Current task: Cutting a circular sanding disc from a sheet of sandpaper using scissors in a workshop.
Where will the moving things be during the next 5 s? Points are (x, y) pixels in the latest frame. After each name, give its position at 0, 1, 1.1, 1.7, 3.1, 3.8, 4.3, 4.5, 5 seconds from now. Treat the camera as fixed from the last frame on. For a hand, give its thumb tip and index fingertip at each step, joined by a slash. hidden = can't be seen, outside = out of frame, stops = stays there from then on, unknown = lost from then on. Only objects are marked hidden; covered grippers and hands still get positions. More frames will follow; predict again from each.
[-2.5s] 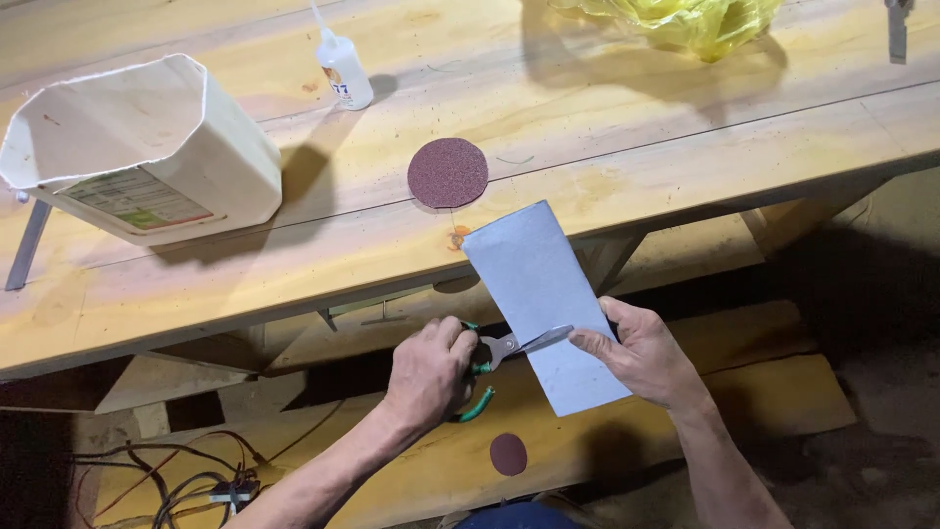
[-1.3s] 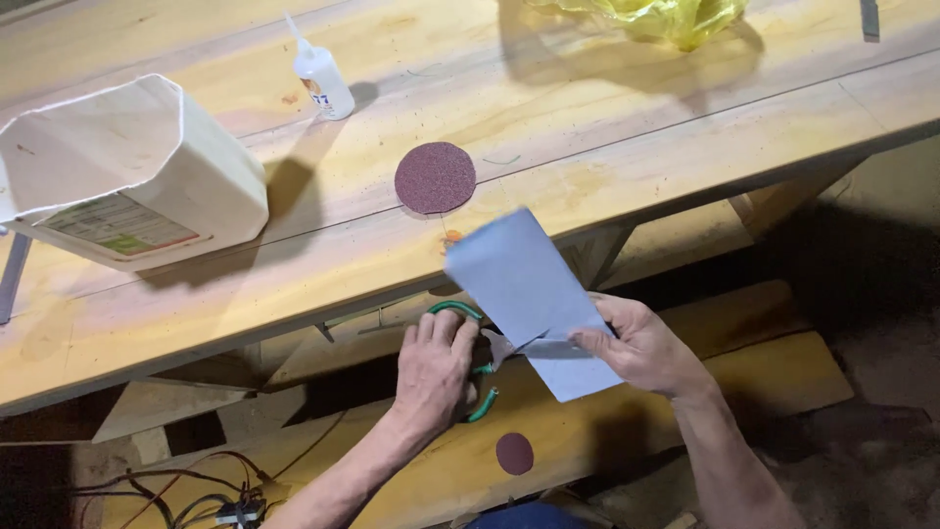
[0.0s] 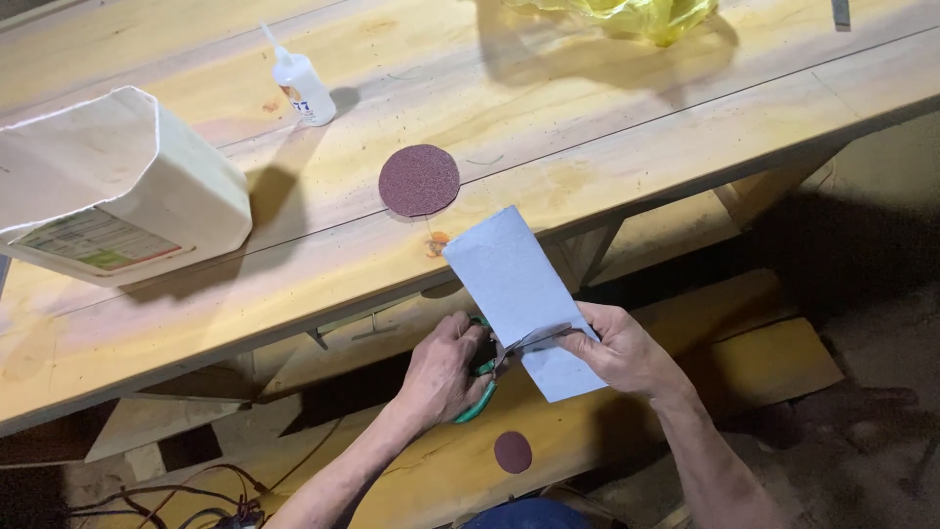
green-handled scissors: (501, 354) (498, 317) (494, 312) (497, 280) (389, 292) (393, 302) (425, 330) stops
light blue sandpaper sheet: (526, 303) (505, 268) (505, 266) (564, 307) (505, 326) (510, 326) (506, 317) (506, 317) (511, 326)
left hand: (486, 377)/(483, 342) (485, 336)/(470, 328) (483, 330)/(469, 326) (502, 314)/(485, 308) (448, 306)/(439, 302) (448, 301)/(452, 305) (479, 332)/(471, 333) (478, 336)/(471, 333) (479, 340)/(468, 340)
right hand: (548, 332)/(547, 349) (536, 280)/(520, 298) (531, 277)/(516, 295) (543, 279)/(559, 295) (514, 300)/(537, 296) (519, 295)/(540, 293) (502, 302)/(525, 234) (506, 298)/(515, 239) (509, 307)/(490, 280)

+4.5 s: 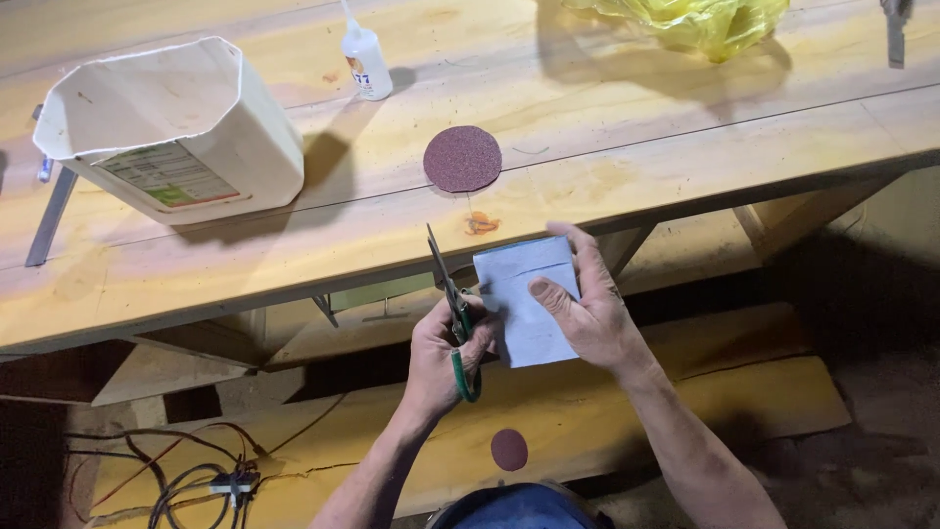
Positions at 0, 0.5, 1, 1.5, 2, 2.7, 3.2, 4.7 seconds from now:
green-handled scissors: (455, 306) (453, 308) (456, 321) (464, 327) (460, 337) (456, 335) (498, 372) (515, 352)
light blue sandpaper sheet: (530, 303) (535, 311) (526, 309) (521, 311) (538, 309) (551, 320) (584, 313) (590, 332)
left hand: (499, 318)/(493, 315) (501, 322)/(489, 321) (490, 316)/(482, 322) (477, 314)/(471, 324) (495, 338)/(485, 332) (491, 338)/(484, 334) (517, 375)/(501, 381) (510, 376)/(506, 360)
right hand: (534, 283)/(549, 228) (538, 288)/(521, 263) (529, 305)/(522, 245) (526, 314)/(521, 244) (527, 315)/(542, 290) (547, 329)/(557, 316) (589, 321)/(610, 279) (584, 337)/(604, 297)

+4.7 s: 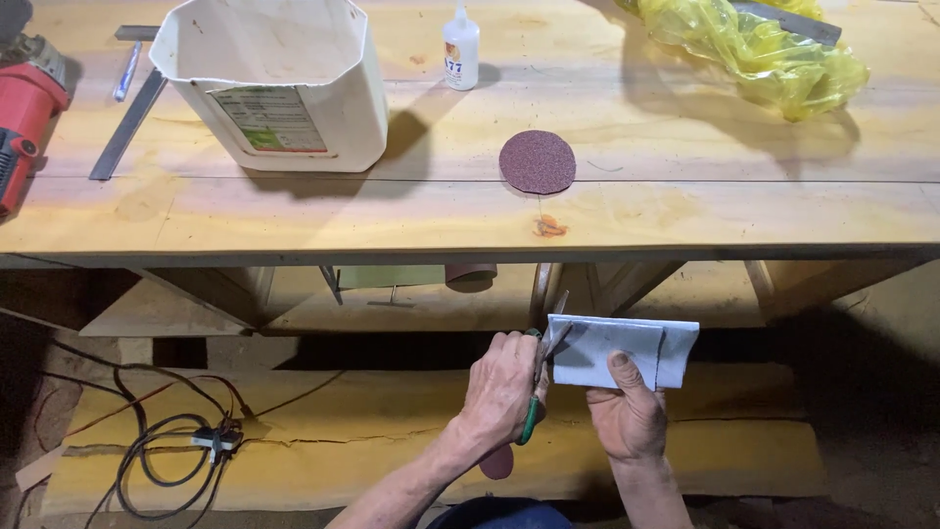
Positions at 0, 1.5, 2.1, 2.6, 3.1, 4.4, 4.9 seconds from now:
green-handled scissors: (540, 357) (514, 370) (489, 402) outside outside outside outside
light blue sandpaper sheet: (620, 351) (594, 370) (572, 391) (492, 476) (463, 494) outside outside
left hand: (531, 380)/(530, 364) (506, 369)/(497, 372) (469, 406)/(476, 402) outside outside outside outside
right hand: (614, 355)/(638, 320) (591, 375)/(589, 370) (568, 398)/(579, 366) (490, 483)/(483, 457) (463, 504)/(456, 489) outside outside

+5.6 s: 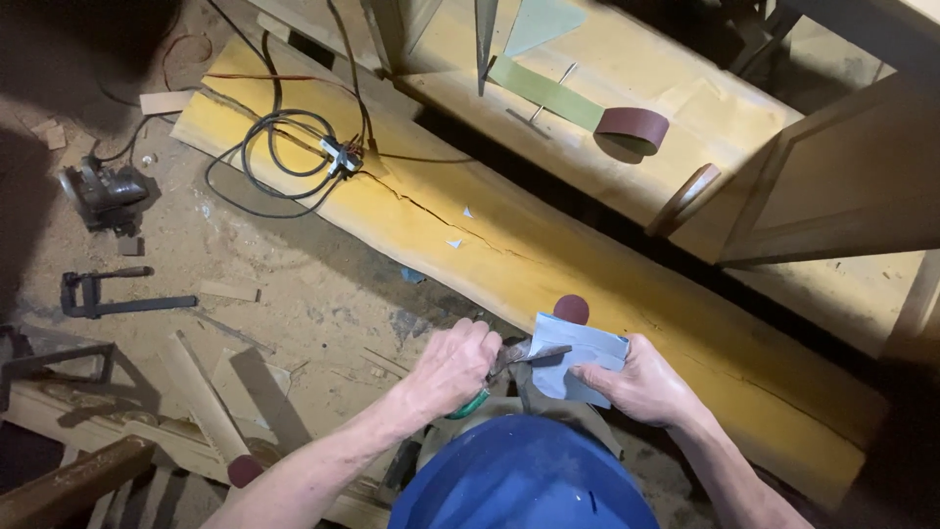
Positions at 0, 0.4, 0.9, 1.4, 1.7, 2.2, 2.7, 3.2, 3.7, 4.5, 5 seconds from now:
green-handled scissors: (502, 364) (506, 360) (511, 362) (509, 368) (504, 370) (502, 370) (499, 372) (487, 375) (495, 382) stops
light blue sandpaper sheet: (577, 360) (575, 360) (576, 348) (576, 354) (566, 359) (562, 358) (560, 359) (559, 366) (572, 360) (590, 356) (592, 368)
left hand: (485, 353)/(480, 358) (489, 347)/(483, 354) (496, 366)/(491, 362) (494, 376)/(488, 368) (494, 373)/(491, 356) (491, 378)/(491, 353) (492, 359)/(496, 350) (484, 375)/(491, 349) (498, 376)/(497, 359) (503, 365)/(506, 353) (508, 361)/(506, 361)
right hand: (571, 371)/(594, 386) (573, 373)/(595, 388) (580, 353)/(584, 353) (590, 351)/(589, 365) (578, 354)/(575, 367) (573, 352)/(573, 366) (569, 353)/(578, 372) (567, 362)/(570, 374) (585, 353)/(578, 343) (593, 336)/(598, 328) (591, 350)/(595, 343)

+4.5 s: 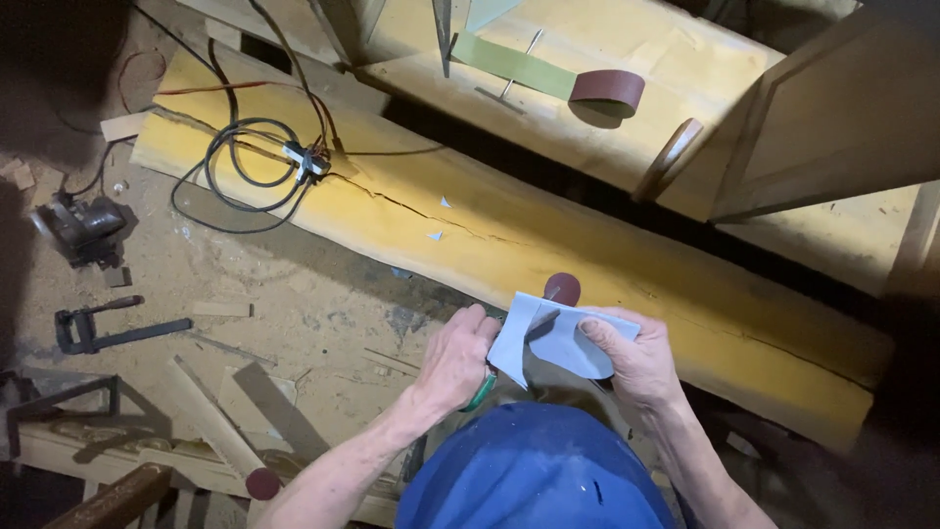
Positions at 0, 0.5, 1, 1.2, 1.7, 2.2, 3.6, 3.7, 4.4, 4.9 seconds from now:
green-handled scissors: (491, 370) (489, 378) (485, 382) (485, 385) (483, 387) (518, 326) (595, 187) (596, 189) (620, 251) (611, 255)
light blue sandpaper sheet: (570, 342) (572, 356) (572, 365) (571, 368) (573, 364) (593, 306) (661, 235) (669, 230) (720, 262) (715, 268)
left hand: (491, 357)/(494, 344) (495, 352)/(494, 352) (491, 361)/(486, 361) (492, 360)/(488, 360) (494, 352)/(490, 356) (517, 311)/(525, 309) (621, 213)/(618, 211) (631, 213)/(627, 213) (598, 269)/(608, 243) (593, 264)/(598, 248)
right hand: (571, 322)/(576, 312) (569, 337)/(573, 329) (570, 349)/(571, 342) (571, 355)/(568, 345) (576, 354)/(567, 345) (596, 284)/(593, 278) (683, 230)/(678, 216) (692, 233)/(691, 214) (730, 248)/(735, 235) (716, 250)/(715, 240)

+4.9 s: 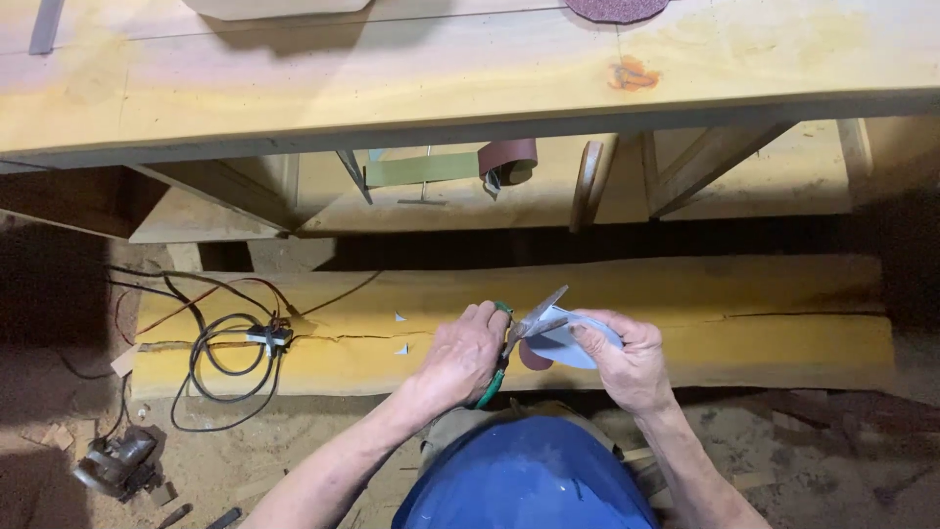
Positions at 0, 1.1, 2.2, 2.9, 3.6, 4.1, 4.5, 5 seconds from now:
green-handled scissors: (511, 339) (510, 348) (509, 354) (506, 358) (506, 357) (483, 337) (474, 321) (483, 321)
light blue sandpaper sheet: (570, 338) (568, 354) (574, 357) (569, 364) (561, 361) (566, 330) (539, 348) (553, 344)
left hand: (499, 355)/(498, 339) (504, 352)/(495, 350) (492, 362)/(492, 361) (496, 365)/(488, 362) (495, 358)/(490, 359) (511, 356)/(505, 357) (512, 336)/(501, 341) (512, 335)/(506, 335)
right hand: (563, 322)/(560, 314) (562, 339)/(550, 331) (557, 348)/(569, 367) (559, 359)/(556, 364) (552, 355)/(559, 375) (566, 317)/(569, 319) (554, 352)/(552, 337) (558, 332)/(563, 329)

